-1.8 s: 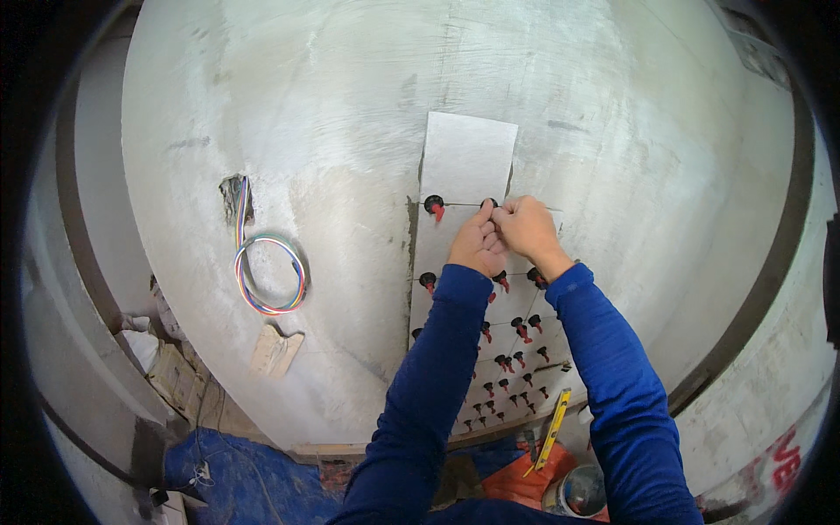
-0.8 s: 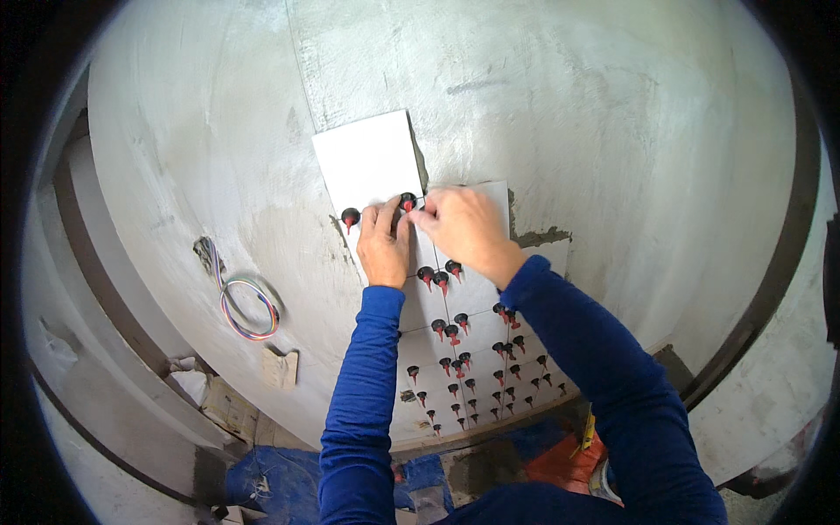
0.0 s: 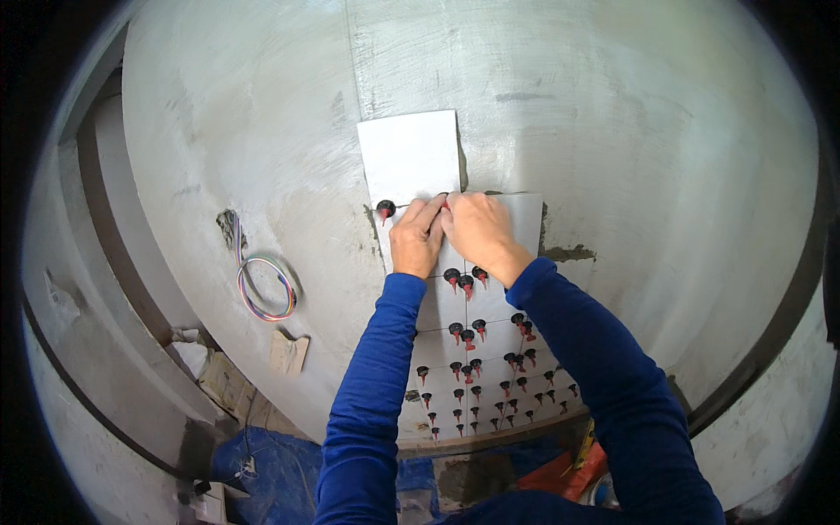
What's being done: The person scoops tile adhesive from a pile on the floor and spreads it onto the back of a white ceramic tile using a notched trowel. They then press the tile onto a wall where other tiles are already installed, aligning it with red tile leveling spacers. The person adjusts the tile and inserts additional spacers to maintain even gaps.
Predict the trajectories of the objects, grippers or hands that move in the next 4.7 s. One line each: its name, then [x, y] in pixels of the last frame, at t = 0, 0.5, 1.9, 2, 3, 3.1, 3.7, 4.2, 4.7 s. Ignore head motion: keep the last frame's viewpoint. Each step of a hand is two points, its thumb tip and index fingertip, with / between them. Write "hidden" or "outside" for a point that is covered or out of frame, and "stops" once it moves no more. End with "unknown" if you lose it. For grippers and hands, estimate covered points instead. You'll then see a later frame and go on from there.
left hand: [441, 218]/[442, 198] [408, 222]/[406, 198] [368, 112]/[339, 129] [367, 111]/[340, 129] [375, 126]/[349, 132] [372, 124]/[348, 132] [332, 123]/[338, 137] [349, 122]/[340, 129] [333, 161]/[325, 162]
right hand: [446, 210]/[455, 213] [462, 154]/[464, 144] [447, 134]/[457, 106] [445, 136]/[456, 104] [455, 107]/[461, 102] [455, 107]/[462, 102] [446, 113]/[451, 109] stops

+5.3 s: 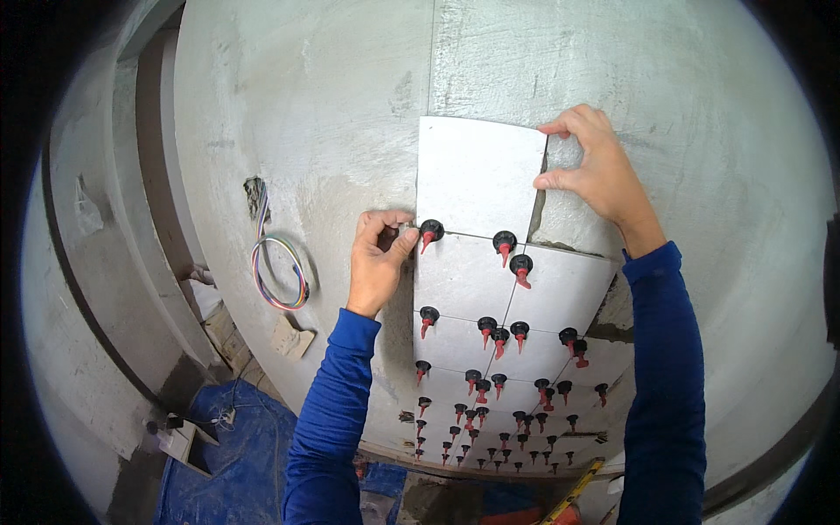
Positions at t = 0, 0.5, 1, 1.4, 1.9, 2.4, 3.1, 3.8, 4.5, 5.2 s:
left hand: [417, 235]/[411, 222] [433, 244]/[419, 222] [430, 246]/[419, 224] [425, 247]/[413, 227] [434, 245]/[422, 224] [436, 247]/[424, 224] [432, 206]/[423, 184] [438, 208]/[423, 190] [440, 208]/[425, 187] [399, 207]/[394, 201]

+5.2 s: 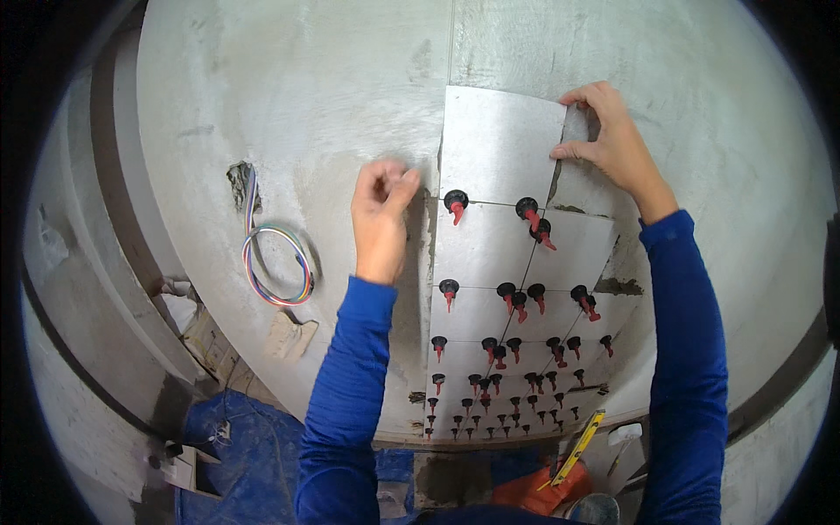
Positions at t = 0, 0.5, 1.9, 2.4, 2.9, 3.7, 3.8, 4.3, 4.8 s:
left hand: [414, 179]/[407, 174] [442, 219]/[476, 212] [469, 207]/[490, 188] [465, 201]/[487, 192] [462, 194]/[483, 192] [364, 326]/[371, 326] [386, 316]/[388, 316] [422, 152]/[405, 128] [450, 103]/[417, 95]
right hand: [557, 148]/[569, 102] [461, 209]/[486, 228] [474, 203]/[489, 206] [477, 203]/[489, 209] [472, 208]/[482, 220] [531, 398]/[533, 402] [547, 390]/[549, 393] [597, 184]/[602, 156] [552, 132]/[552, 100]

